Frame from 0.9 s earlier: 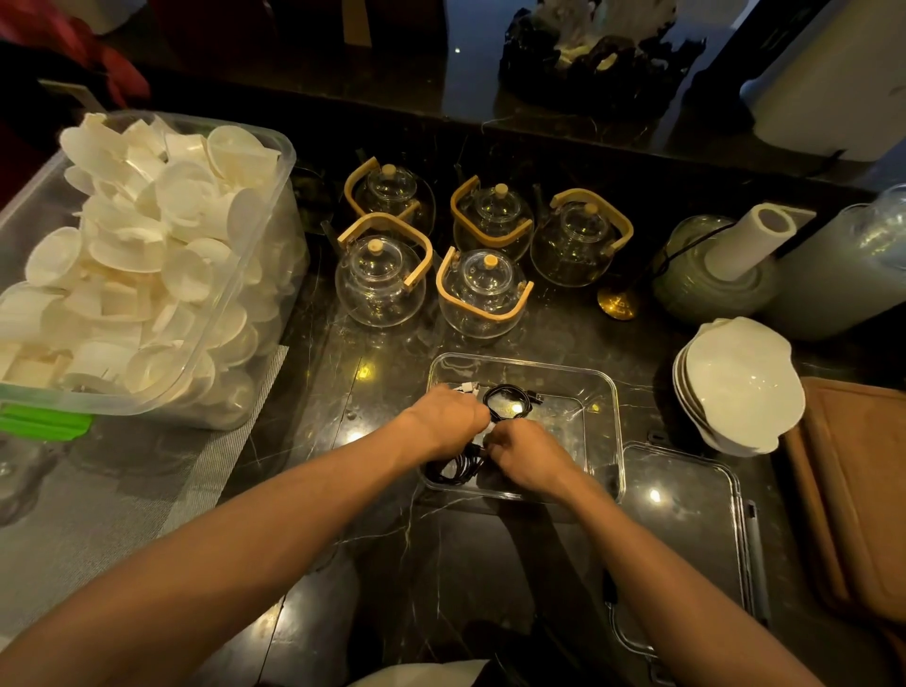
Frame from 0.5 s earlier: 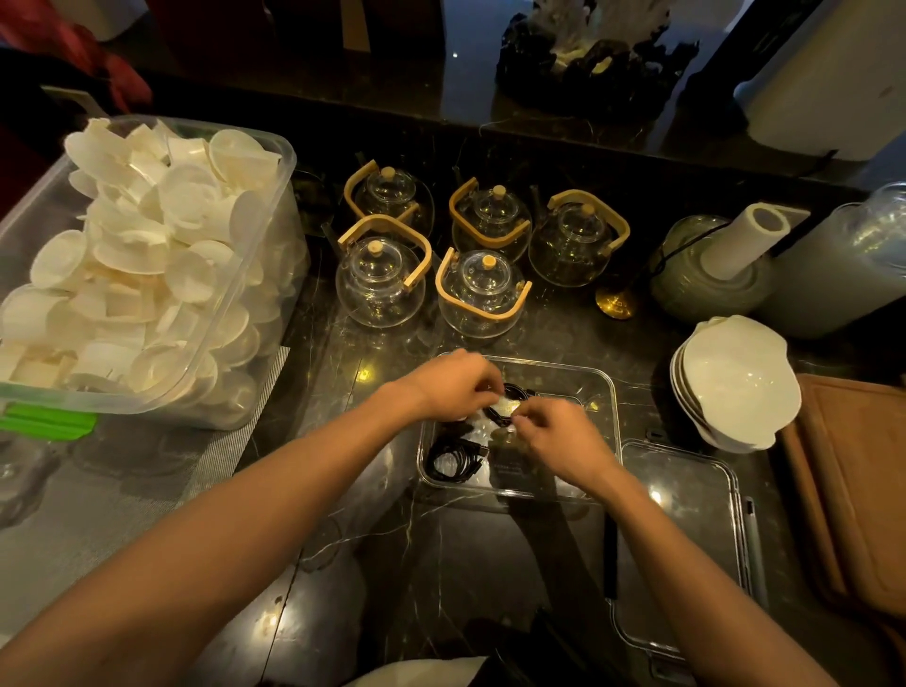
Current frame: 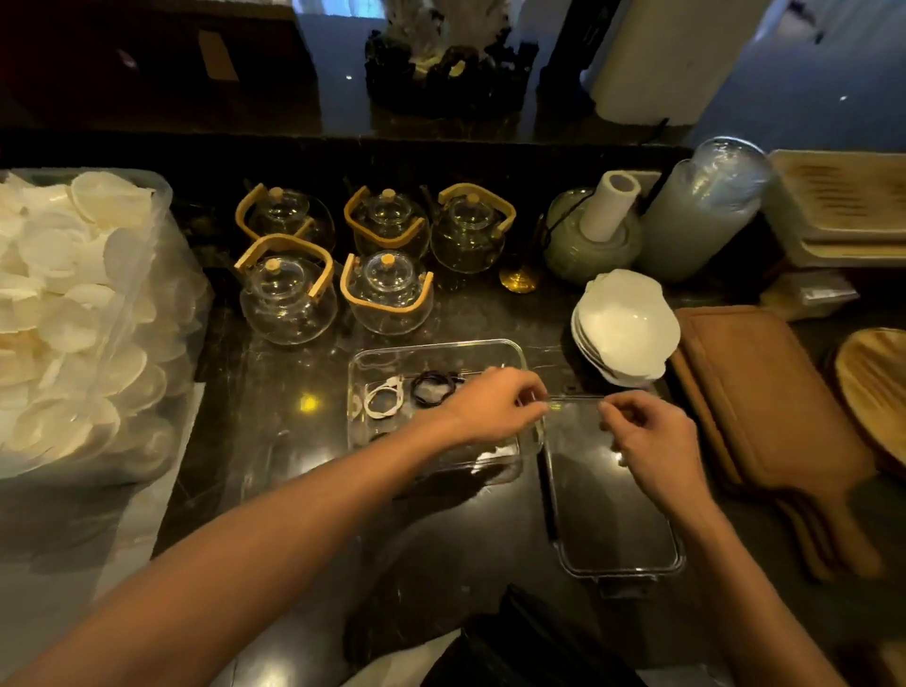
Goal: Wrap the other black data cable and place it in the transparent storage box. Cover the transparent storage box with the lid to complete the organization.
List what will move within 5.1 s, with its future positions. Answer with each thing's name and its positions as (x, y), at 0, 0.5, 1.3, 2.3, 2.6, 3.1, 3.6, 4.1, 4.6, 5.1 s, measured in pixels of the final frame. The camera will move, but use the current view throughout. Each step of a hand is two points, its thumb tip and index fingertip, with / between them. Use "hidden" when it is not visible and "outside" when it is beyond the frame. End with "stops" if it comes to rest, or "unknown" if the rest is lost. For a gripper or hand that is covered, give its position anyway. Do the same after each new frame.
transparent lid with dark latches: (610, 489) (610, 489) (613, 485) (726, 469) (662, 374) (453, 346) (447, 399) stops
left hand: (553, 409)/(551, 400) (604, 457)/(607, 415) (572, 511)/(575, 500) (705, 409)/(707, 379) (532, 321)/(528, 315) (334, 330)/(339, 340) (355, 379)/(351, 401) (359, 386)/(359, 390) (348, 394)/(359, 395) (350, 390)/(352, 397)
right hand: (607, 408)/(601, 407) (639, 516)/(655, 489) (660, 592)/(639, 511) (828, 523)/(823, 503) (802, 370)/(771, 363) (556, 300)/(536, 325) (529, 352)/(541, 394) (527, 361)/(533, 390) stops

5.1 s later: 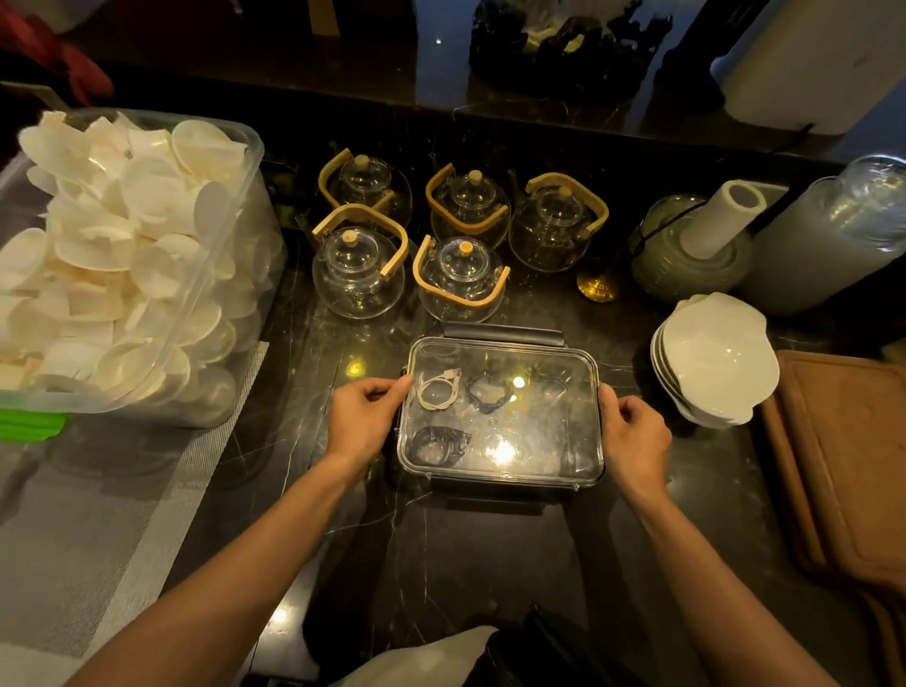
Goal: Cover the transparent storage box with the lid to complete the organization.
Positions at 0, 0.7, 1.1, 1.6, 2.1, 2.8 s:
left hand: (408, 379)/(408, 386) (414, 370)/(407, 354) (509, 355)/(511, 327) (512, 366)/(510, 334) (512, 363)/(511, 333) (509, 352)/(506, 320)
right hand: (605, 385)/(596, 417) (586, 395)/(588, 412) (509, 479)/(547, 413) (515, 490)/(545, 429) (522, 490)/(548, 429) (519, 480)/(543, 419)

